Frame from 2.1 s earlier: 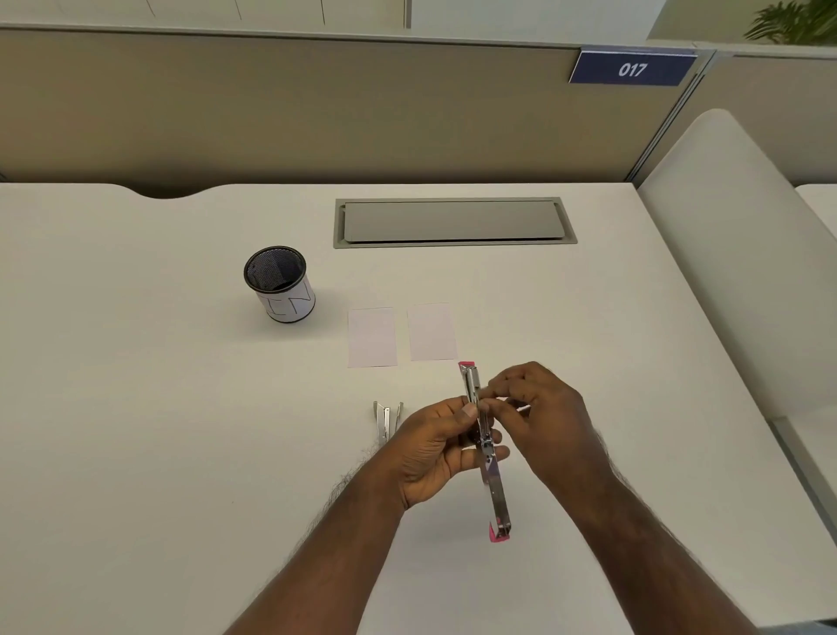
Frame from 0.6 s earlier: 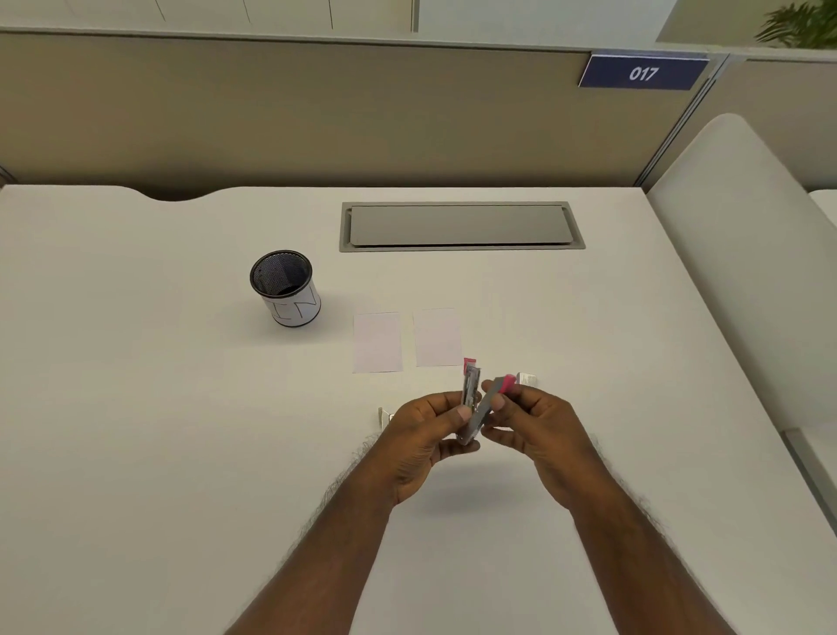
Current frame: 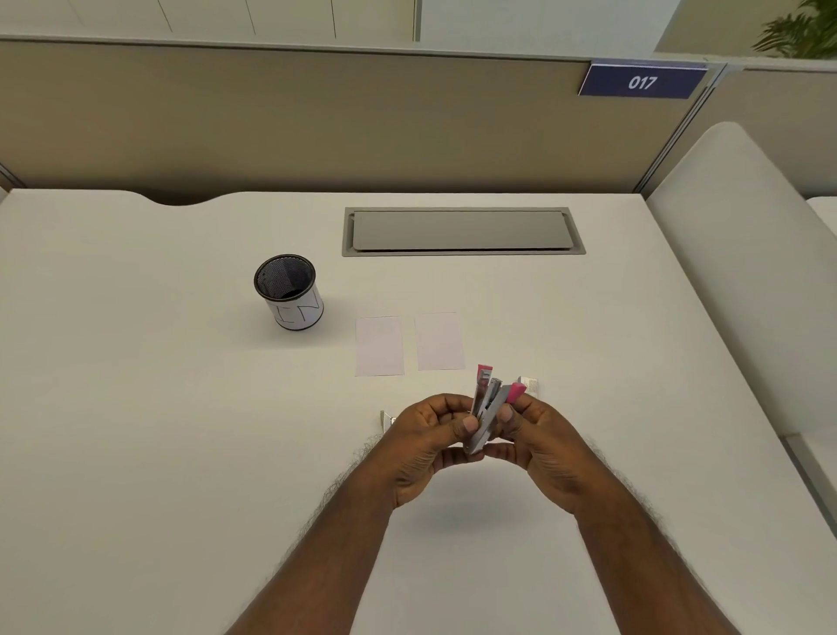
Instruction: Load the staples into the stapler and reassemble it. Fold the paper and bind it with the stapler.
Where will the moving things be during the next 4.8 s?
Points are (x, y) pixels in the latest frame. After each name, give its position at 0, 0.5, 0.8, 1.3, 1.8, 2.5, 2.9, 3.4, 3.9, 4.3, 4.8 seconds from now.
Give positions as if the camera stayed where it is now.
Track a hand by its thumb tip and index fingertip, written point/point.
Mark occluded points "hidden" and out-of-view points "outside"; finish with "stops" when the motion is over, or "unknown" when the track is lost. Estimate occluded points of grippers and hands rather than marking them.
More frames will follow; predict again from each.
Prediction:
pink-tipped metal stapler: (488, 410) (487, 420) (488, 435) (470, 435) (453, 444) (454, 448) (460, 465) stops
pale lilac paper slip: (439, 340) (439, 340) (439, 340) (439, 340) (439, 340) (464, 337) (468, 329) (473, 382) (447, 418) (434, 420) (432, 423)
left hand: (478, 419)/(481, 408) (481, 425)/(485, 426) (479, 429)/(484, 438) (449, 428)/(459, 440) (448, 382)/(436, 339) (456, 350)/(445, 346) (445, 336)/(446, 340) (430, 388)/(450, 382) (424, 410)/(439, 397) (413, 383)/(433, 384) (415, 399)/(429, 385)
right hand: (492, 402)/(473, 391) (493, 410)/(478, 399) (482, 421)/(486, 419) (459, 437)/(470, 427) (443, 451)/(460, 430) (438, 451)/(460, 427) (473, 400)/(482, 389) (482, 374)/(479, 368) (483, 386)/(470, 368) (483, 410)/(447, 396) (477, 426)/(437, 415)

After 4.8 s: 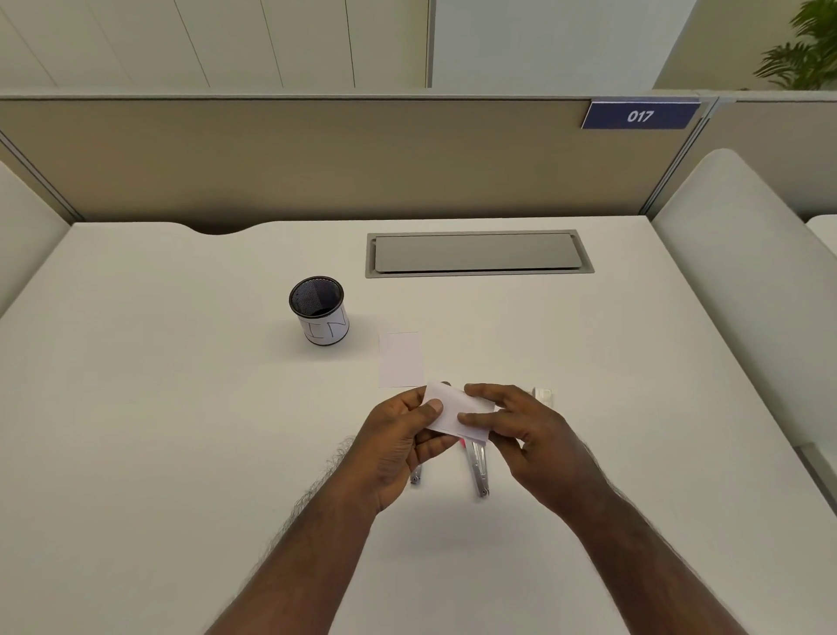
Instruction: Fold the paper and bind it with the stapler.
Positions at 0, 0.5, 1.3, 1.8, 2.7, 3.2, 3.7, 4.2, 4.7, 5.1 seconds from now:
pink-tipped metal stapler: (477, 466) (477, 466) (477, 466) (477, 466) (477, 452) (485, 413) (474, 435) (467, 439) (468, 439) (486, 433)
pale lilac paper slip: (458, 411) (456, 417) (456, 438) (458, 415) (434, 415) (435, 412) (449, 429) (455, 436) (457, 434) (435, 413)
left hand: (438, 402)/(451, 390) (439, 407)/(451, 388) (442, 401)/(450, 411) (447, 416)/(456, 411) (419, 415)/(426, 417) (422, 402)/(433, 401) (438, 410)/(450, 412) (446, 418)/(459, 422) (450, 418)/(462, 425) (418, 410)/(425, 409)
right hand: (495, 427)/(459, 416) (472, 401)/(469, 402) (469, 422)/(471, 427) (478, 411)/(475, 417) (474, 456)/(483, 432) (484, 410)/(473, 415) (467, 432)/(470, 442) (459, 432)/(466, 442) (462, 434)/(461, 441) (471, 435)/(485, 440)

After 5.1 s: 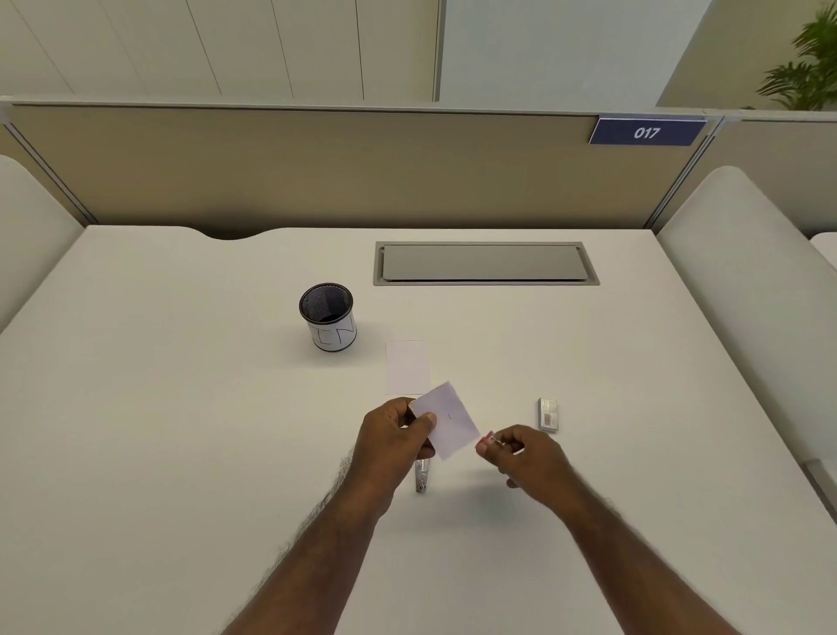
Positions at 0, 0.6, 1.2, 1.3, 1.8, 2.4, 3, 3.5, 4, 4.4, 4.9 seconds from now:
pink-tipped metal stapler: (494, 441) (489, 467) (495, 484) stops
pale lilac paper slip: (446, 420) (448, 396) (481, 301) (480, 282) (448, 212) (452, 229) (460, 257) (456, 265) (442, 253) (435, 288) (445, 320)
left hand: (427, 417)/(434, 417) (442, 407)/(436, 402) (420, 300)/(408, 292) (447, 288)/(449, 280) (415, 219)/(442, 211) (426, 215)/(441, 207) (445, 241)/(461, 236) (444, 247)/(464, 245) (443, 264)/(449, 253) (408, 277)/(430, 264) (415, 304)/(434, 297)
right hand: (479, 444)/(492, 449) (470, 465)/(498, 455) (503, 295)/(501, 300) (501, 278)/(502, 284) (459, 263)/(458, 216) (469, 221)/(455, 215) (474, 242)/(452, 239) (472, 253)/(457, 245) (440, 293)/(438, 268) (460, 302)/(456, 274) (483, 306)/(474, 305)

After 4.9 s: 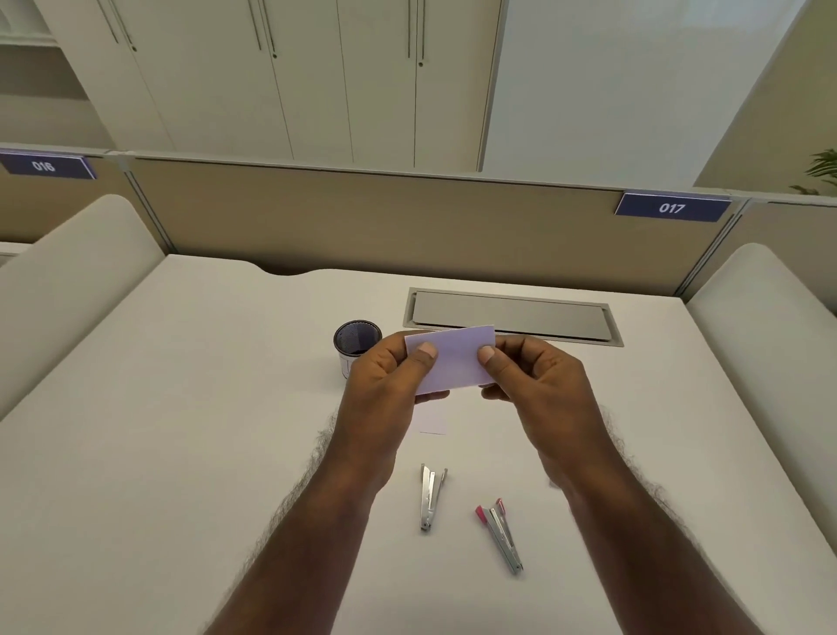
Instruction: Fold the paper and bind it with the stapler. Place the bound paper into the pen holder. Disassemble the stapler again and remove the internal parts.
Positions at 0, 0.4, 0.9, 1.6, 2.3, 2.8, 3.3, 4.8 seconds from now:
pale lilac paper slip: (451, 359) (417, 351) (359, 328) (349, 347) hidden hidden hidden hidden
left hand: (426, 343)/(443, 338) (361, 383)/(367, 349) (355, 414)/(344, 379) (351, 418)/(345, 394) (350, 423)/(344, 404) (372, 478)/(362, 464) (418, 525)/(412, 493) (435, 478)/(439, 463)
right hand: (485, 350)/(477, 348) (447, 345)/(441, 341) (379, 319)/(374, 320) (361, 341)/(362, 343) (367, 348)/(373, 333) (451, 467)/(479, 420) (485, 531)/(493, 487) (437, 481)/(443, 481)

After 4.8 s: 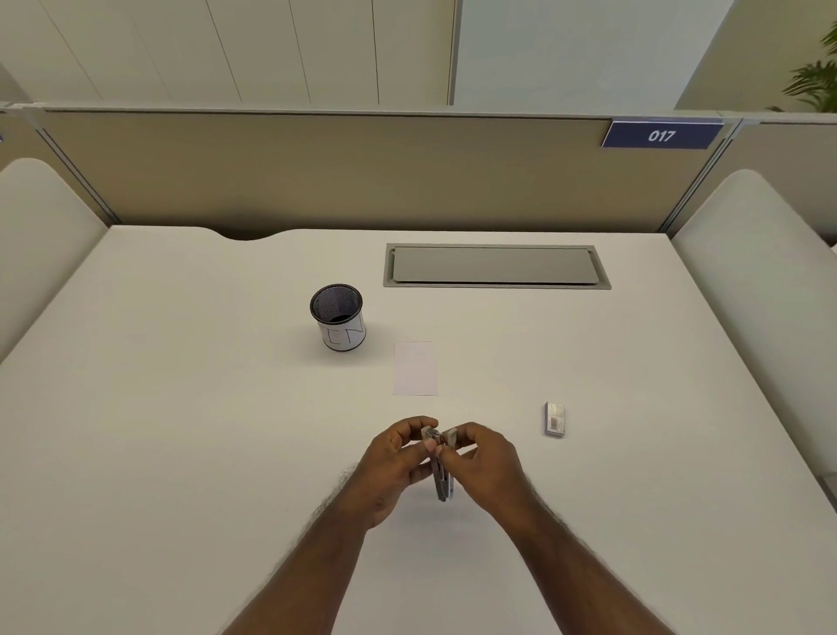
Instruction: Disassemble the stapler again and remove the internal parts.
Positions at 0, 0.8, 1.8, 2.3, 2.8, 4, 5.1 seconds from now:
silver metal stapler: (442, 466) (437, 474) (441, 468) (434, 456) (426, 433) (423, 480) (430, 480)
left hand: (434, 441)/(437, 426) (429, 448)/(433, 438) (433, 440)/(436, 430) (406, 423)/(405, 414) (382, 464)/(403, 432) (419, 431)/(435, 428) (429, 431)/(446, 435)
right hand: (437, 445)/(443, 444) (426, 450)/(440, 457) (431, 443)/(444, 446) (446, 426)/(445, 423) (465, 398)/(460, 378) (426, 437)/(421, 436) (437, 448)/(430, 447)

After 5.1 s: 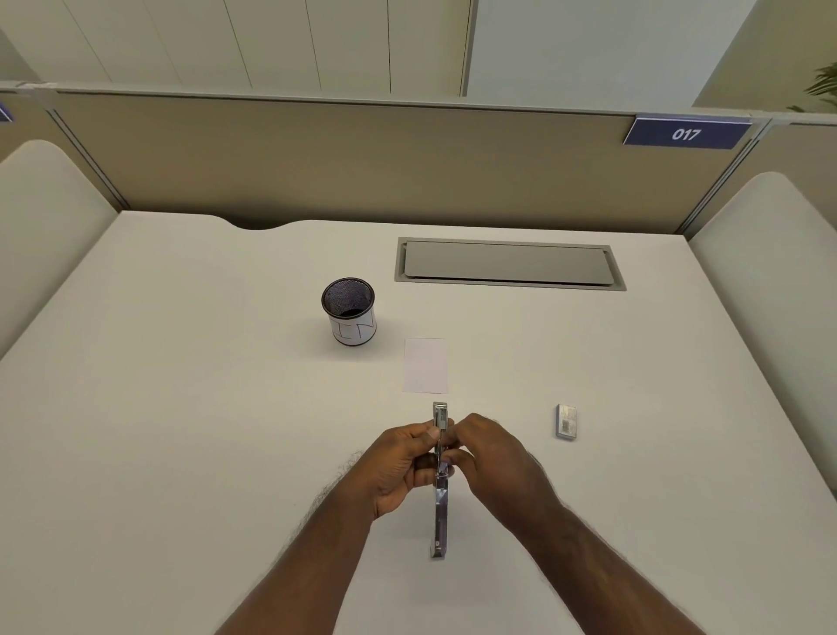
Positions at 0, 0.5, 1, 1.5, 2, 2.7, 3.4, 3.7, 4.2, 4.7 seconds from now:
silver metal stapler: (441, 481) (429, 463) (435, 470) (435, 478) (441, 478) (443, 489) (421, 484) (419, 486) (418, 484) (418, 478)
left hand: (441, 431)/(458, 435) (422, 415)/(440, 412) (433, 422)/(451, 418) (428, 429)/(447, 423) (436, 430)/(455, 424) (442, 444)/(459, 448) (417, 442)/(429, 432) (431, 446)/(434, 449) (436, 443)/(427, 442) (430, 436)/(417, 437)
right hand: (450, 449)/(443, 447) (429, 468)/(432, 461) (440, 432)/(428, 413) (440, 450)/(428, 446) (445, 440)/(441, 435) (449, 454)/(448, 455) (446, 456)/(450, 452) (452, 454)/(445, 451) (451, 444)/(444, 439) (447, 441)/(441, 434)

